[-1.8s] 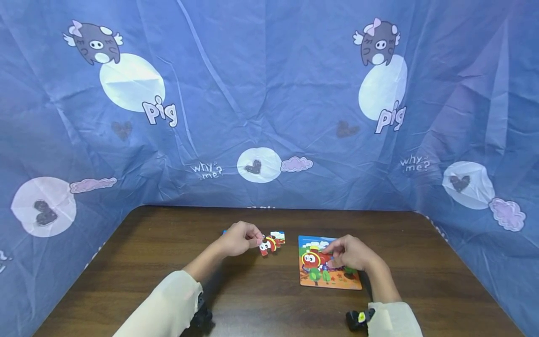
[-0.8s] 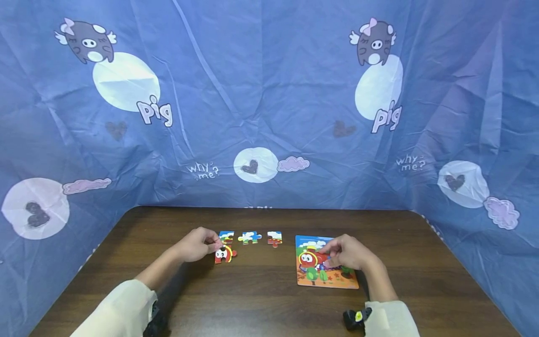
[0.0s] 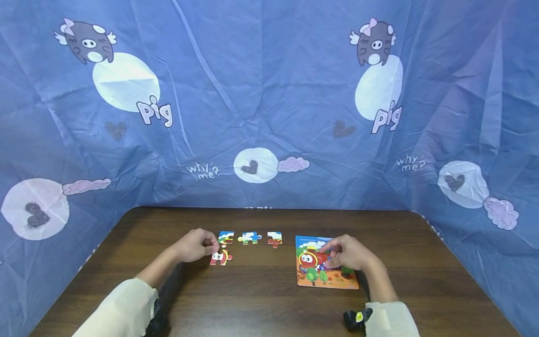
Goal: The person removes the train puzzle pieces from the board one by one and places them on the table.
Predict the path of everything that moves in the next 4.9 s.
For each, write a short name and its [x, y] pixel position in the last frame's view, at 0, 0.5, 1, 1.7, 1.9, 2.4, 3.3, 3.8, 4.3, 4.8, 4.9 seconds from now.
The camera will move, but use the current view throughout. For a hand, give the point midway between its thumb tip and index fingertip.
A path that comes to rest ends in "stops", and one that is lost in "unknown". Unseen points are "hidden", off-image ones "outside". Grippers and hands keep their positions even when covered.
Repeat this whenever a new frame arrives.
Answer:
left hand: [218, 247] [217, 247] [246, 239] [300, 247] [309, 250] [315, 256] stops
right hand: [318, 254] [318, 252] [323, 254] [323, 255] [323, 255] [324, 255] [335, 254] stops

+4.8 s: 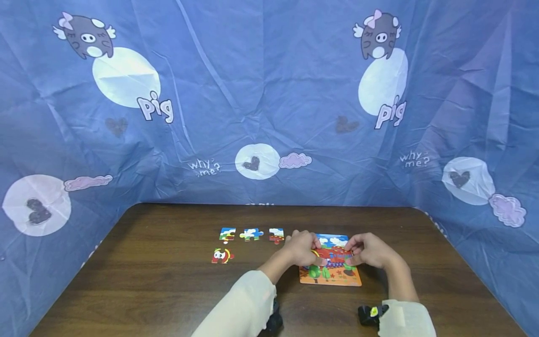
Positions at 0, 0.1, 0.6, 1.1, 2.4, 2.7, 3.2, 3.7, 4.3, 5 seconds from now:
red puzzle piece with green tab and blue wheel: [327, 256] [327, 257] [327, 257] [326, 255] [296, 242] [279, 243] [254, 250] [248, 253] stops
left hand: [317, 252] [317, 252] [318, 250] [316, 246] [288, 231] [270, 232] [246, 239] [242, 242] [245, 243] [247, 244]

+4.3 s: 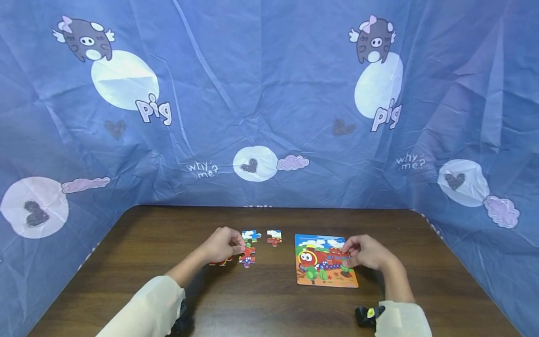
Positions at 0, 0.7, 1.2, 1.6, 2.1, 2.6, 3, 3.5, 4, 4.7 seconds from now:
left hand: [243, 245] [245, 245] [269, 242] [296, 246] [322, 254] [325, 257] [326, 258] [326, 257] [326, 257] [324, 253]

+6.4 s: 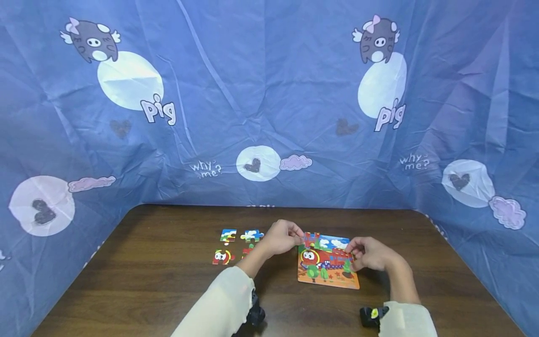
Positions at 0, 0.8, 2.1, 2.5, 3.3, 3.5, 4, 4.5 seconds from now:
puzzle piece with red carriage and green edge: [312, 241] [282, 243] [275, 254] stops
left hand: [299, 236] [272, 238] [265, 249] [265, 248] [304, 261] [309, 263] stops
right hand: [343, 256] [343, 256] [342, 256] [342, 256] [343, 256] [342, 256] [341, 256] [330, 258]

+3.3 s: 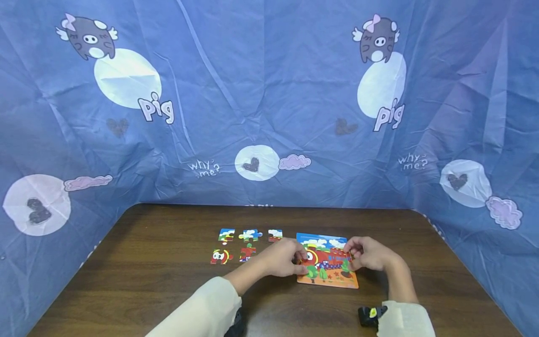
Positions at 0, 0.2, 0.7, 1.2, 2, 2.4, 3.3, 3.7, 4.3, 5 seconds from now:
orange corner puzzle piece with cactus: [308, 274] [308, 274] [308, 274] [308, 274] [307, 274] [308, 274] [309, 266] [297, 261] [269, 263] [225, 275]
left hand: [303, 261] [308, 263] [309, 263] [308, 264] [307, 263] [307, 263] [302, 250] [291, 246] [264, 247] [226, 259]
right hand: [341, 256] [341, 256] [340, 255] [328, 257] [325, 264] stops

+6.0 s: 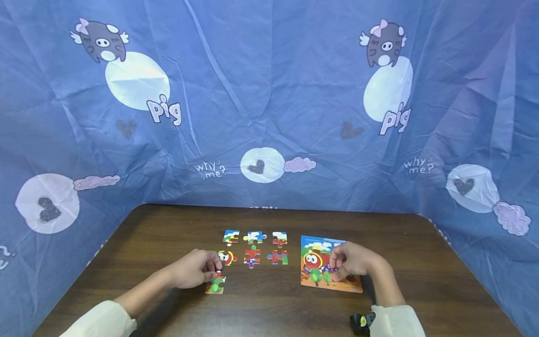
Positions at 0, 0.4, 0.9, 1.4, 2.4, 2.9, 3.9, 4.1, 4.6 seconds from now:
left hand: [219, 268] [219, 267] [232, 261] [273, 257] [317, 266] stops
right hand: [329, 268] [329, 268] [326, 267] [326, 267] [325, 266] [325, 268] [339, 274] stops

